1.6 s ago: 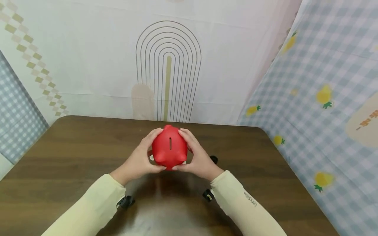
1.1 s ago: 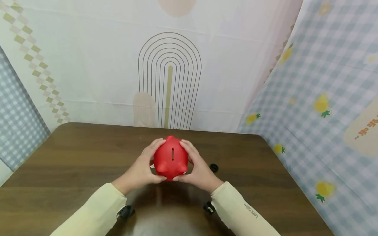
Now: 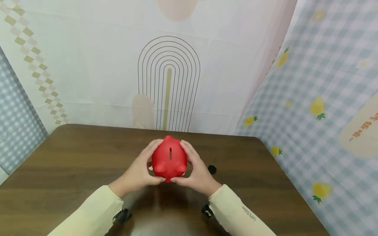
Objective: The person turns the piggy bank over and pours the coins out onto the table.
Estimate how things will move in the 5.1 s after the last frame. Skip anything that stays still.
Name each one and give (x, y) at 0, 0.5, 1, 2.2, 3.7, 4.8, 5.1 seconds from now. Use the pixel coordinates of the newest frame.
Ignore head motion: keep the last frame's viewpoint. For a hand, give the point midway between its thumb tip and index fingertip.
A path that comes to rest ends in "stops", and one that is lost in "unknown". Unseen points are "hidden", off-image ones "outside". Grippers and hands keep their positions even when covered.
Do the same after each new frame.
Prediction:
left hand: (168, 158) (167, 149) unknown
right hand: (175, 158) (178, 151) (178, 155) (177, 159) (174, 153) (177, 151) (177, 150)

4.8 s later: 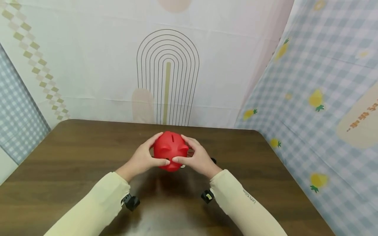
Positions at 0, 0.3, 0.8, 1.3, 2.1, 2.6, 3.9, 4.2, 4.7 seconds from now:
left hand: (168, 146) (168, 145) (168, 144) (169, 150) (168, 151) (173, 154) (175, 153) (173, 154) (168, 151)
right hand: (178, 145) (178, 144) (178, 143) (179, 149) (178, 151) (180, 153) (179, 152) (179, 154) (175, 153)

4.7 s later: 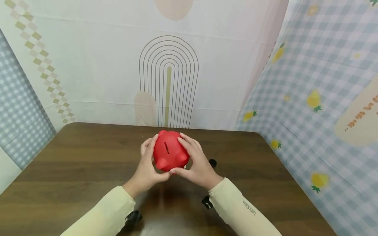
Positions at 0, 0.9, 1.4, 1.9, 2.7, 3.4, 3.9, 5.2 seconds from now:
red piggy bank: (171, 151) (172, 149) (172, 153) (173, 160) (171, 159) (174, 150) (172, 154) (171, 154)

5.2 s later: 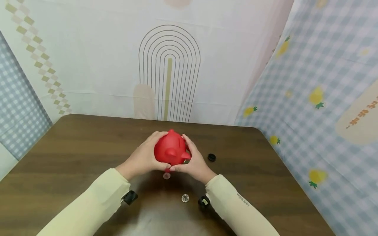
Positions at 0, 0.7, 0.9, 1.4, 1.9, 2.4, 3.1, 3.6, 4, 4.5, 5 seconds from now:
red piggy bank: (171, 149) (172, 147) (173, 145) (170, 146) (171, 147) (173, 142) (172, 137) (172, 136) (171, 137) (173, 135) hidden
left hand: (171, 148) (172, 149) (172, 148) (169, 147) (170, 147) (172, 141) (170, 135) stops
right hand: (178, 148) (179, 149) (179, 147) (176, 147) (177, 148) (179, 142) (179, 136) (180, 134) stops

